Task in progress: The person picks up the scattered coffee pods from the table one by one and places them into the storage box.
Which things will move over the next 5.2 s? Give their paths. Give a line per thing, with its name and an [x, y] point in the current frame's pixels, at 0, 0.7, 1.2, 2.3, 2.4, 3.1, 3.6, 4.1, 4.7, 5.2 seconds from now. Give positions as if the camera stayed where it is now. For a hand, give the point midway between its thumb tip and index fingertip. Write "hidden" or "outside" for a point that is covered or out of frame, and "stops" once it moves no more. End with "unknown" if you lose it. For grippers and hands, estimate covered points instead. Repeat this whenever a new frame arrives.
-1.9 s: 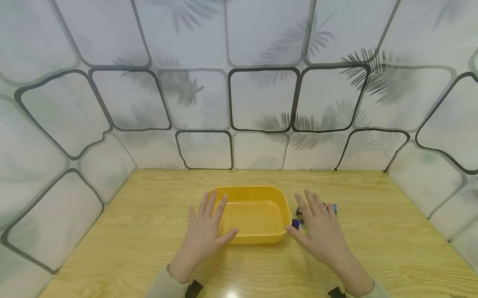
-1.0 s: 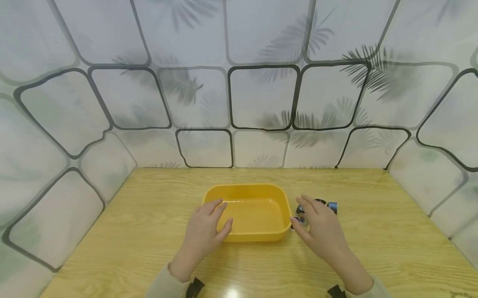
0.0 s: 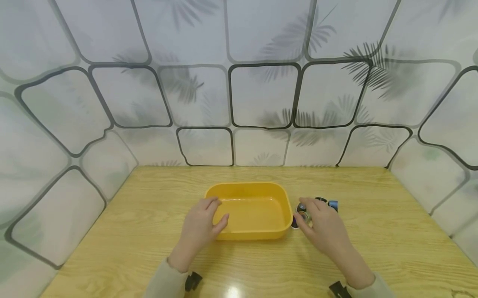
right hand: [296, 208] [296, 209] [295, 209] [301, 209] [301, 209] [300, 219] [309, 228] [317, 235] [319, 239] [320, 243]

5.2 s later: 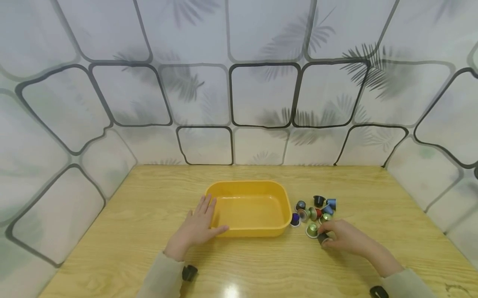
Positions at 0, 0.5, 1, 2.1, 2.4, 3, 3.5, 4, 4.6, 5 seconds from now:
dark gray coffee pod: [324, 239] [325, 240] [324, 240] [314, 220] [311, 217] [291, 210] [279, 208] [268, 209] [254, 213] [243, 214]
right hand: [319, 241] [320, 241] [320, 241] [311, 222] [307, 219] [287, 212] [275, 210] [264, 211] [250, 215] [239, 216]

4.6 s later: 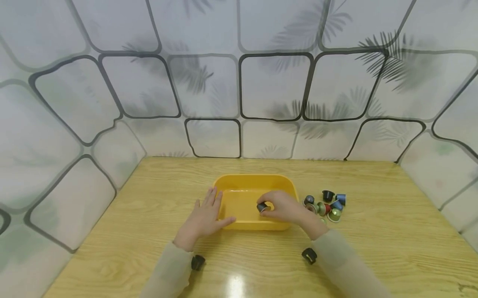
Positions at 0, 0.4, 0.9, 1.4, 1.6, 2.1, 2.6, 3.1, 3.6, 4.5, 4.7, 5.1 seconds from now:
dark gray coffee pod: [263, 208] [251, 208] [243, 208] [235, 210] [233, 210] [230, 209] [229, 210] [229, 210] [229, 211] [228, 212] [228, 213] [224, 215]
right hand: [258, 209] [247, 210] [239, 211] [232, 213] [229, 213] [226, 213] stops

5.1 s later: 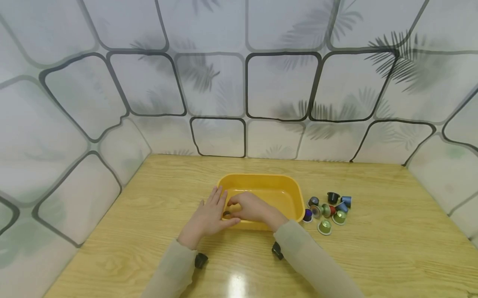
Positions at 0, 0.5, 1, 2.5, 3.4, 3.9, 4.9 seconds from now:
right hand: [227, 212] [232, 209] [241, 204] [283, 193] [317, 195] [333, 196] [347, 200]

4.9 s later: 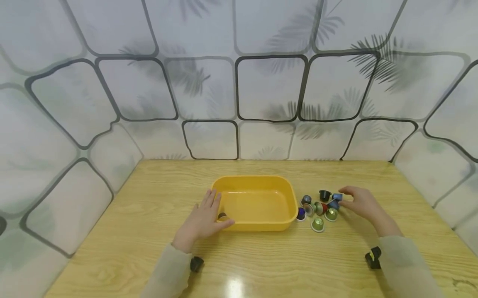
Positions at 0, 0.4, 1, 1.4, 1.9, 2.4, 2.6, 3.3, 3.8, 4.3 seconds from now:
light blue coffee pod: [338, 197] [338, 197] [337, 196] [338, 197] [340, 202] [341, 202] [342, 201] [333, 189] [299, 188] [271, 189]
right hand: [337, 196] [337, 198] [338, 198] [339, 199] [339, 203] [340, 203] [341, 201] [332, 190] [299, 188] [271, 189]

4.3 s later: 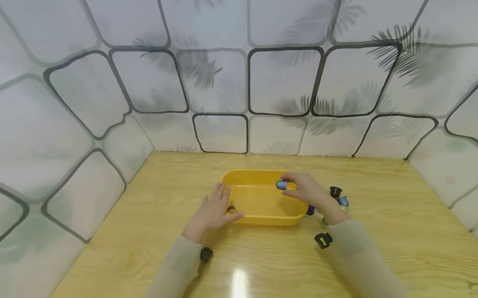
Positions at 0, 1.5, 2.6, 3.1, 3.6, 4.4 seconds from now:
light blue coffee pod: [282, 185] [242, 193] [241, 199] [241, 200] stops
right hand: [281, 185] [242, 194] [241, 200] [241, 201] stops

